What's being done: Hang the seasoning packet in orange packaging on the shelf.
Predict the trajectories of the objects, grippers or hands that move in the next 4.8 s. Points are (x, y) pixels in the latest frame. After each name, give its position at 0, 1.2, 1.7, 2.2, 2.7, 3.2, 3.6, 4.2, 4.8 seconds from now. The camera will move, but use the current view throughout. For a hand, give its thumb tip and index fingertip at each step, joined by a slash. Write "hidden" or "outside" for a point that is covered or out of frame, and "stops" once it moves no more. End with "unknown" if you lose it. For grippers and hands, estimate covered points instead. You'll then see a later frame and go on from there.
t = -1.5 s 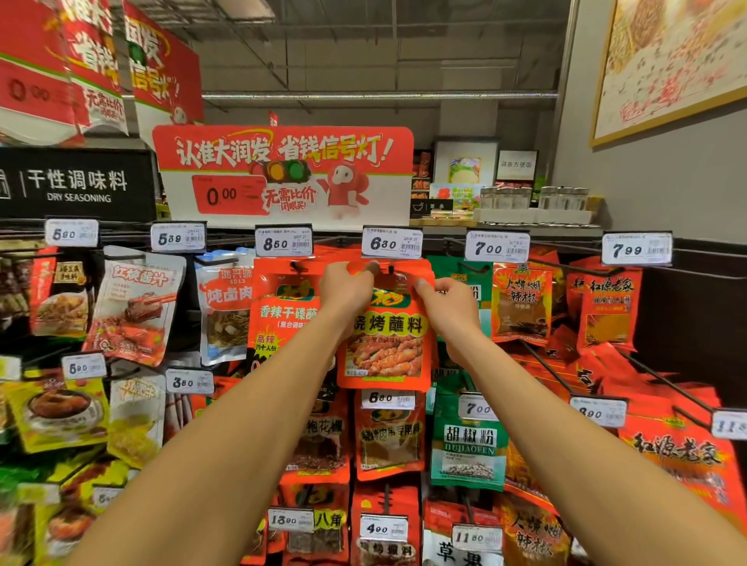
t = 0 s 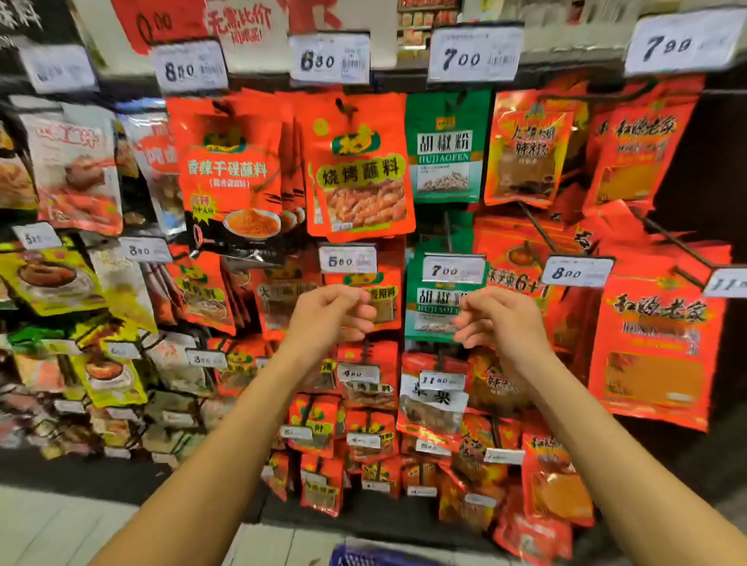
orange barbecue seasoning packet: hidden outside outside outside outside outside outside (423, 544) (425, 387)
orange barbecue seasoning packet: hidden outside outside outside outside outside outside (385, 553) (339, 385)
left hand: (354, 292)/(366, 303) outside outside outside outside outside outside (383, 526)/(368, 504) (324, 355)/(323, 340)
right hand: (468, 302)/(463, 312) outside outside outside outside outside outside (409, 533)/(406, 527) (431, 345)/(426, 344)

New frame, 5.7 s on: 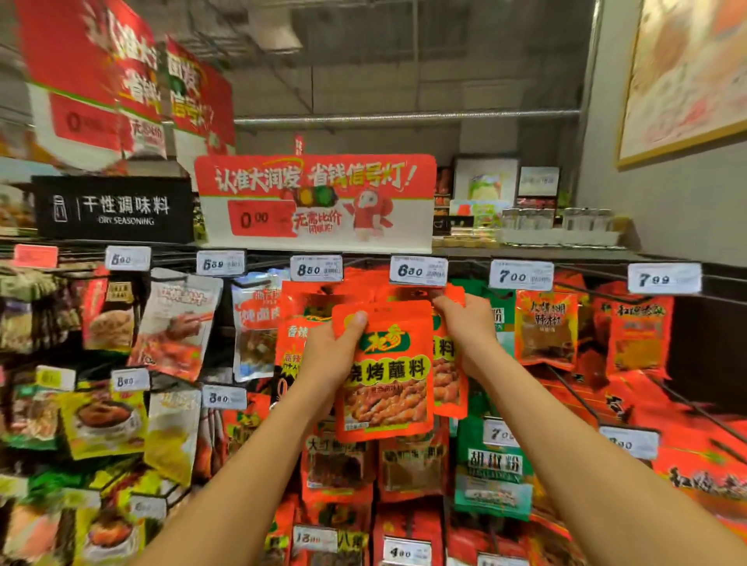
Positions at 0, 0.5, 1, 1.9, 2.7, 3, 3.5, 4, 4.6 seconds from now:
orange barbecue seasoning packet: (441, 350) (457, 348) (462, 355) hidden hidden hidden hidden hidden hidden
orange barbecue seasoning packet: (385, 370) (414, 355) (417, 350) (417, 336) (410, 335) (410, 335) hidden hidden hidden
left hand: (362, 310)/(369, 328) (400, 298)/(400, 307) (398, 289)/(399, 306) (396, 334)/(386, 326) (411, 426)/(427, 434) outside outside outside outside
right hand: (432, 296)/(430, 306) (445, 289)/(432, 307) (447, 288)/(448, 318) (441, 312)/(450, 332) (523, 447)/(522, 459) outside outside outside outside

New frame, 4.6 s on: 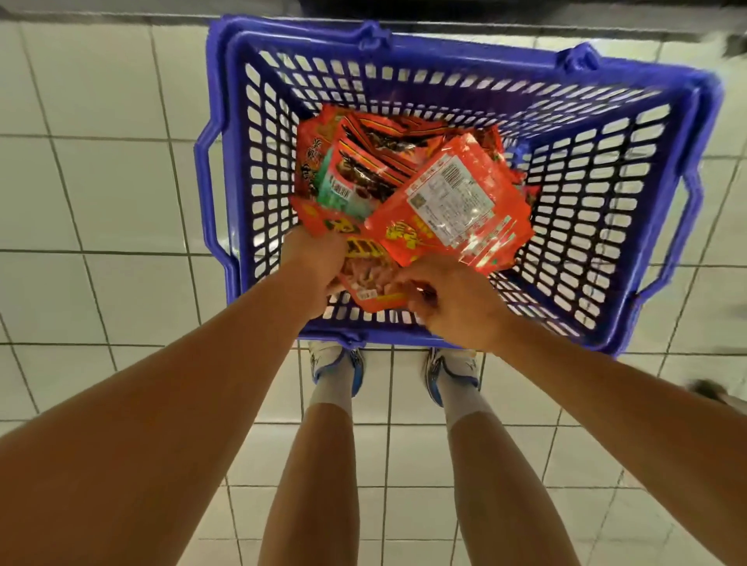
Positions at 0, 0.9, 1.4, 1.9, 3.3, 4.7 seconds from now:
orange barbecue seasoning packet: (356, 257) (353, 250) (305, 232) hidden hidden hidden
orange barbecue seasoning packet: (438, 208) (466, 198) (591, 176) hidden hidden hidden
orange barbecue seasoning packet: hidden (501, 186) outside hidden hidden hidden
left hand: (337, 241)/(347, 236) (330, 241)/(342, 228) (288, 219)/(302, 174) unknown
right hand: (415, 304)/(398, 281) (514, 197)/(514, 182) (682, 136)/(718, 131) unknown

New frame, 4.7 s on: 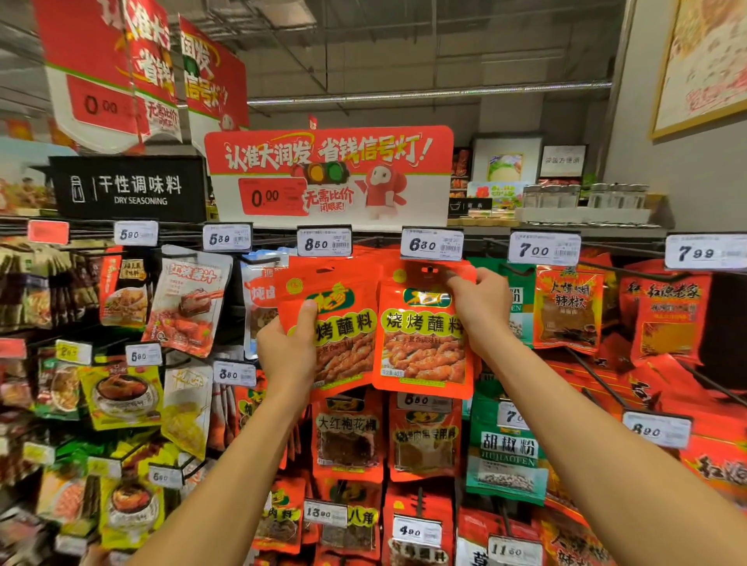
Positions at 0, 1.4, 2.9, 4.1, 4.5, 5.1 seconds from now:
orange barbecue seasoning packet: (333, 327) (431, 325) hidden hidden hidden hidden
left hand: (309, 299)/(307, 331) (420, 335)/(387, 300) outside outside outside outside
right hand: (447, 271)/(455, 290) (453, 312)/(470, 303) outside outside outside outside

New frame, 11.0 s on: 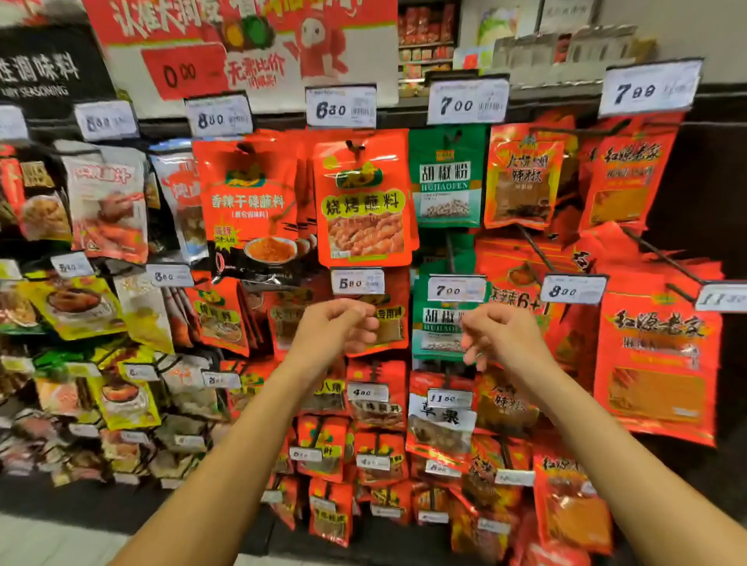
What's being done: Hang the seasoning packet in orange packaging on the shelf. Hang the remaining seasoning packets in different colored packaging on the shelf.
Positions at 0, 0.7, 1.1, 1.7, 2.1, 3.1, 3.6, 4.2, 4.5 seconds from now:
orange barbecue seasoning packet: hidden outside outside outside outside outside outside (410, 471) (396, 362)
red and brown chili powder packet: hidden hidden hidden hidden hidden hidden outside (323, 485) (284, 369)
left hand: (359, 311)/(372, 316) outside outside outside outside outside outside (317, 482)/(314, 484) (268, 353)/(274, 350)
right hand: (465, 321)/(464, 333) outside outside outside outside outside outside (409, 448)/(404, 449) (395, 320)/(397, 338)

